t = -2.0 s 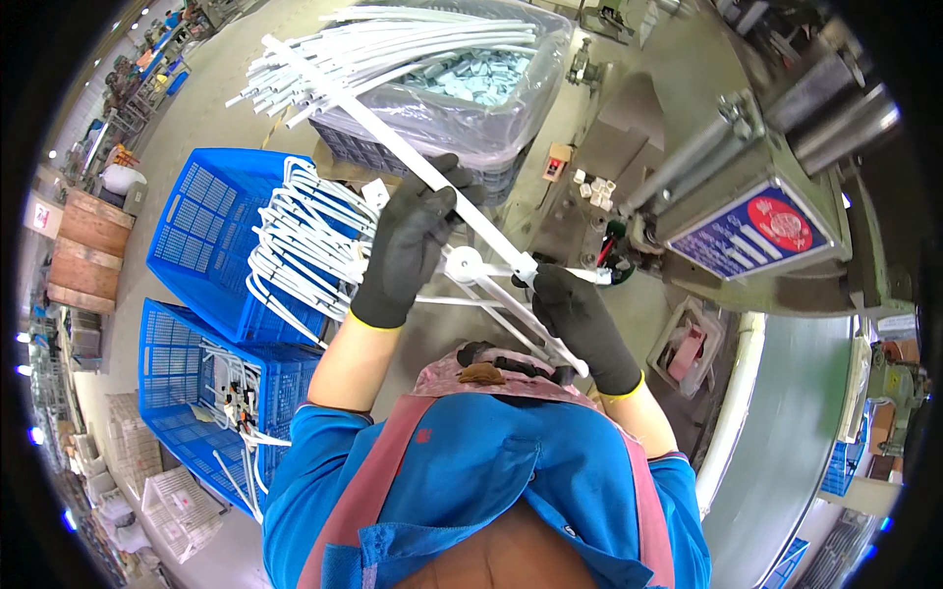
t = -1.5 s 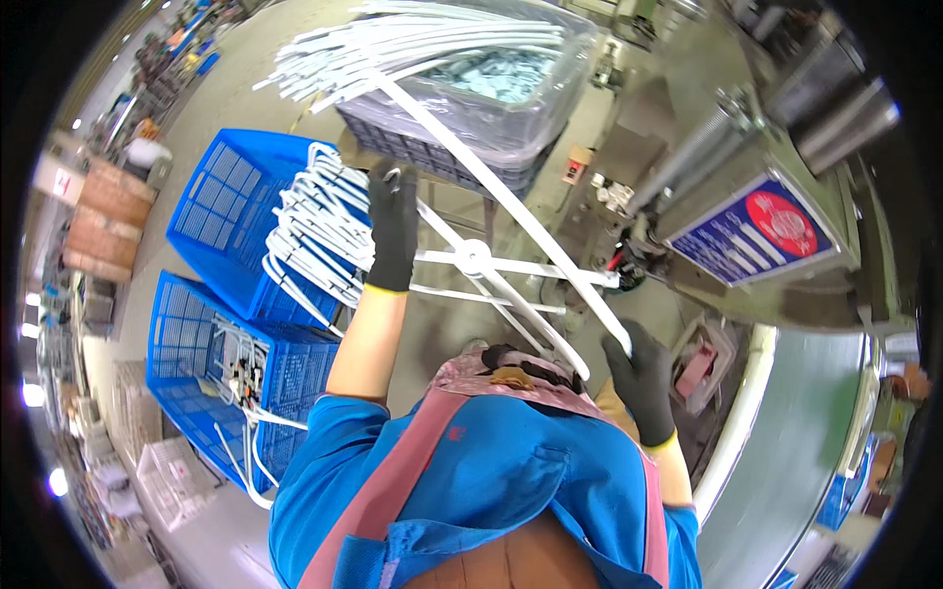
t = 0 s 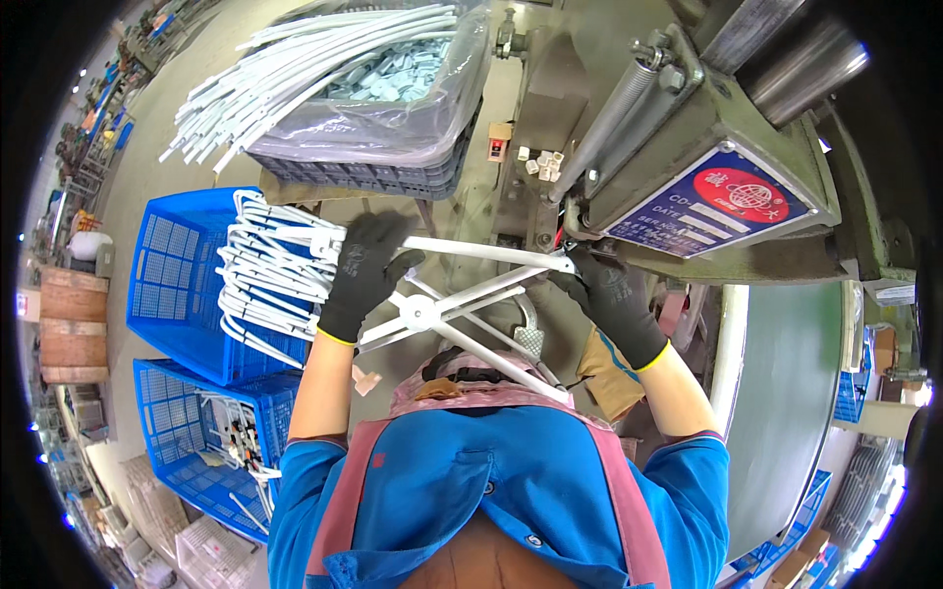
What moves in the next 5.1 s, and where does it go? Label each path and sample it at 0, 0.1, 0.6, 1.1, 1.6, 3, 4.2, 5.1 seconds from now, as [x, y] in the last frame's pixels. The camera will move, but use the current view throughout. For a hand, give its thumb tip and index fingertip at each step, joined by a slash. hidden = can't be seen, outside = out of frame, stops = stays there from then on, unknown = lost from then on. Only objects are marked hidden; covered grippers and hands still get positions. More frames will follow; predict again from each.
white folding tube frame: [435, 311] [434, 309] [432, 309] [436, 309] [447, 273] [507, 307] [498, 343] [498, 361]
long curved white tube: [445, 247] [446, 243] [449, 244] [454, 248] [467, 256] hidden hidden hidden
left hand: [408, 252]/[400, 218] [418, 252]/[417, 228] [420, 250]/[416, 234] [378, 246]/[377, 226] [361, 281]/[383, 235] [475, 307]/[472, 272] [410, 98]/[409, 92] [421, 102]/[424, 93]
right hand: [556, 281]/[567, 261] [561, 272]/[568, 254] [553, 285]/[563, 258] [558, 379]/[556, 354] [570, 272]/[572, 265] [635, 347]/[640, 323] [568, 423]/[579, 397] [567, 430]/[588, 407]

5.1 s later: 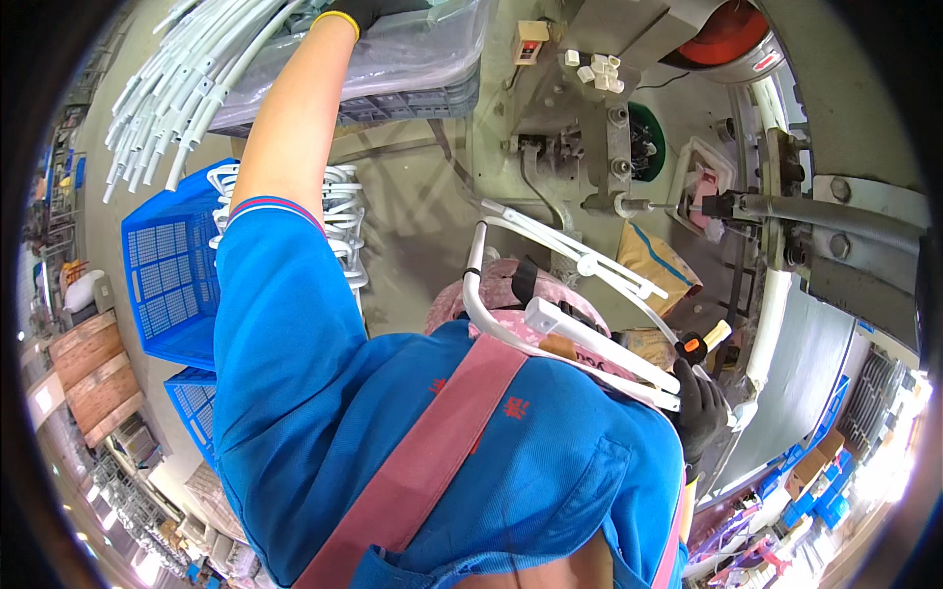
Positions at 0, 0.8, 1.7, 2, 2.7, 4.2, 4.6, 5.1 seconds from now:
white folding tube frame: [582, 312] [578, 325] [598, 326] [609, 327] [602, 298] [619, 187] [619, 182] [652, 200]
round white plastic cap: hidden [430, 12] [671, 212] [671, 204] [651, 210] stops
round white plastic cap: hidden [402, 56] hidden hidden hidden [353, 189] [349, 179] [351, 210]
left hand: [416, 8]/outside [385, 9]/outside [661, 232]/[668, 184] [660, 223]/[665, 184] [415, 238]/[415, 222] [362, 160]/[354, 121] [372, 159]/[343, 126] [344, 171]/[366, 96]
right hand: [662, 384]/[682, 360] [665, 394]/[672, 366] [680, 384]/[690, 356] [695, 379]/[704, 349] [733, 361]/[744, 336] [806, 337]/[786, 351] [815, 345]/[794, 360] [809, 331]/[789, 340]

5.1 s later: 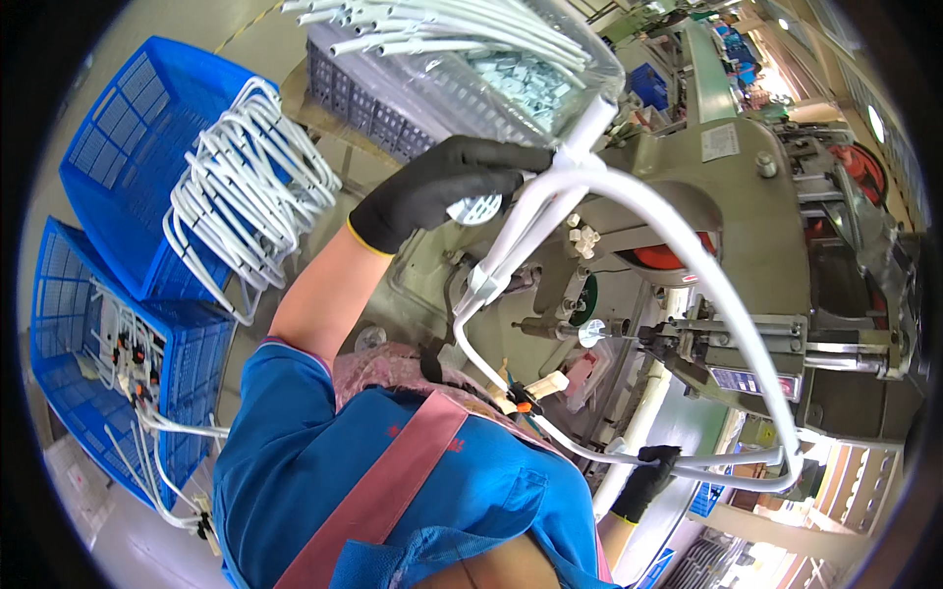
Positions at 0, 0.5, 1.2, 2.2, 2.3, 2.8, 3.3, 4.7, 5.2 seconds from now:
white folding tube frame: [611, 317] [581, 391] [549, 511] [638, 475] [637, 477] [629, 485] [627, 469] [470, 504] [488, 468]
round white plastic cap: [474, 206] [572, 302] [556, 439] [697, 455] [700, 456] [696, 482] [660, 433] hidden hidden
left hand: [510, 184]/[548, 162] [580, 348]/[610, 323] [572, 446]/[593, 421] [702, 461]/[715, 464] [702, 463]/[718, 467] [702, 483]/[715, 491] [689, 450]/[693, 433] [475, 393]/[481, 396] [443, 382]/[435, 378]
right hand: [673, 449]/[654, 457] [602, 452]/[603, 449] [587, 555]/[579, 551] [629, 509]/[609, 505] [627, 509]/[607, 504] [617, 510]/[601, 505] [620, 515]/[617, 505] [469, 508]/[463, 509] [506, 480]/[503, 479]

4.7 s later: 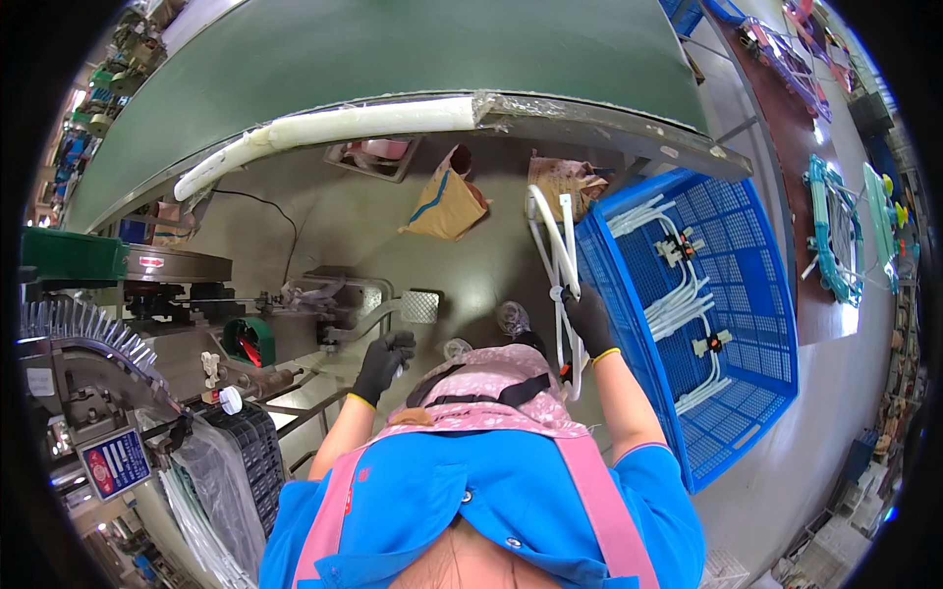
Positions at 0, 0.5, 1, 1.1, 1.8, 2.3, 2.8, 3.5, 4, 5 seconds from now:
white folding tube frame: [560, 287] [529, 228] [551, 216] [546, 204] hidden hidden hidden hidden hidden hidden
white U-shaped tube with black and orange clamp: hidden hidden hidden hidden [549, 585] [553, 588] [558, 568] outside outside [345, 574]
white U-shaped tube with end brackets: hidden hidden hidden hidden hidden [438, 567] [429, 575] outside [424, 558] [385, 488]
left hand: [409, 355]/[413, 338] [414, 390]/[416, 390] [458, 410]/[451, 402] [458, 408]/[452, 403] [505, 522]/[501, 518] [560, 549]/[556, 550] [569, 540]/[578, 535] outside outside [413, 581]/[400, 582]
right hand: [563, 292]/[570, 291] [539, 195]/[540, 198] [559, 167]/[562, 163] [558, 176]/[561, 170] [407, 391]/[411, 387] [402, 478]/[401, 470] [428, 561]/[421, 555] outside [379, 511]/[370, 504] [367, 393]/[351, 409]

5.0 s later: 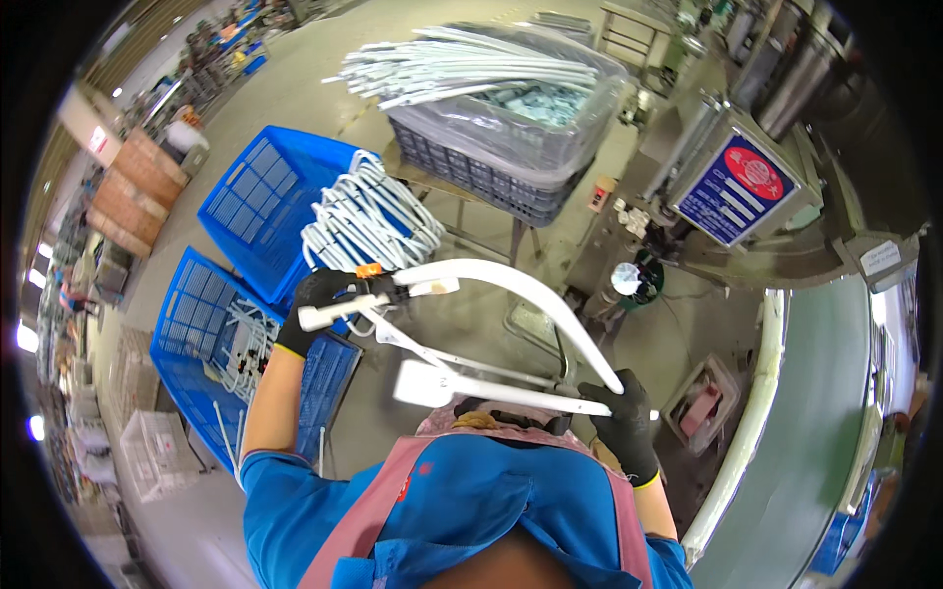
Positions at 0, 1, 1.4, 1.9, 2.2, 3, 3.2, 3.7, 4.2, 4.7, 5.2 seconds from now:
round white plastic cap: hidden hidden hidden hidden hidden hidden hidden hidden [573, 329] [607, 273] [626, 295]
white U-shaped tube with black and orange clamp: [442, 302] [605, 266] [612, 269] [612, 280] [615, 280] [587, 252] [582, 252] [585, 264] [584, 253] [582, 242] [584, 237]
white U-shaped tube with end brackets: [508, 386] [581, 329] [598, 324] [595, 332] [641, 362] [638, 289] [637, 290] [624, 281] [623, 278] [625, 277] [626, 300]
left hand: [352, 305]/[356, 290] [543, 285]/[553, 270] [562, 285]/[566, 264] [559, 293]/[562, 275] [559, 280]/[562, 265] [533, 263]/[533, 246] [533, 265]/[534, 248] [536, 258]/[535, 242] [580, 336]/[595, 328] [613, 284]/[616, 260] [621, 310]/[638, 274]
right hand: [590, 406]/[586, 390] [655, 338]/[651, 332] [715, 282]/[691, 261] [679, 305]/[670, 286] [707, 367]/[707, 350] [650, 305]/[652, 292] [652, 300]/[656, 286] [628, 340]/[642, 305] [629, 342]/[644, 308] [623, 343]/[641, 305] [620, 343]/[636, 313]

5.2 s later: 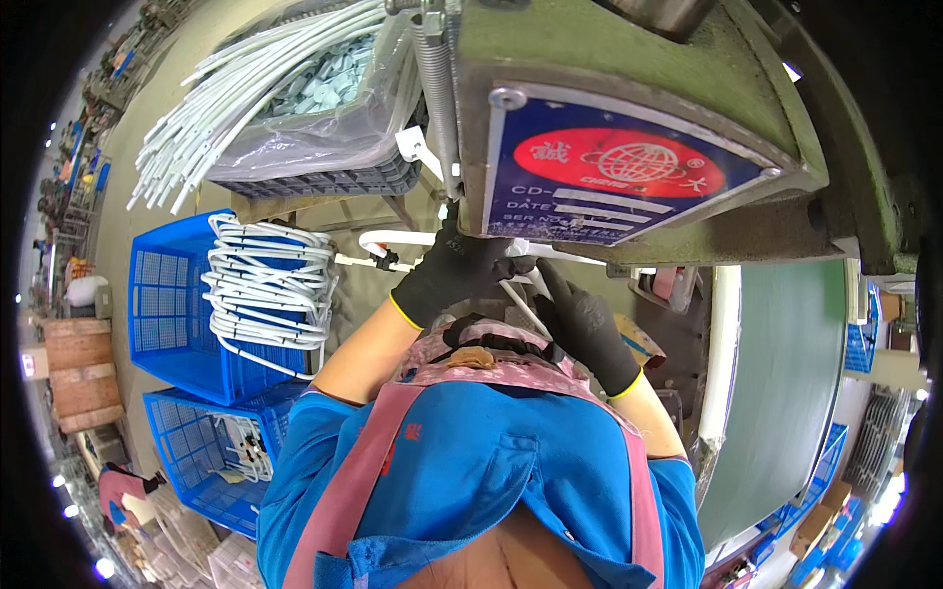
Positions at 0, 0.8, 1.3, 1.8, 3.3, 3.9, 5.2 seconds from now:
round white plastic cap: [519, 253] [520, 249] [524, 243] [459, 286] [375, 296] [415, 292] [352, 303]
white U-shaped tube with black and orange clamp: [420, 250] [462, 254] [461, 252] [449, 279] [387, 282] [381, 304] [338, 317]
white U-shaped tube with end brackets: [519, 265] [508, 255] [513, 249] [462, 287] [387, 298] [424, 295] [373, 317]
left hand: [521, 273]/[522, 223] [483, 252]/[480, 202] [483, 250]/[486, 198] [422, 299]/[411, 256] [349, 321]/[332, 289] [295, 226]/[291, 205] [341, 265]/[341, 230]
right hand: [537, 306]/[541, 265] [585, 313]/[595, 308] [587, 309]/[598, 307] [636, 280]/[634, 271] [538, 237]/[528, 260] [553, 247]/[542, 245] [421, 305]/[416, 271]

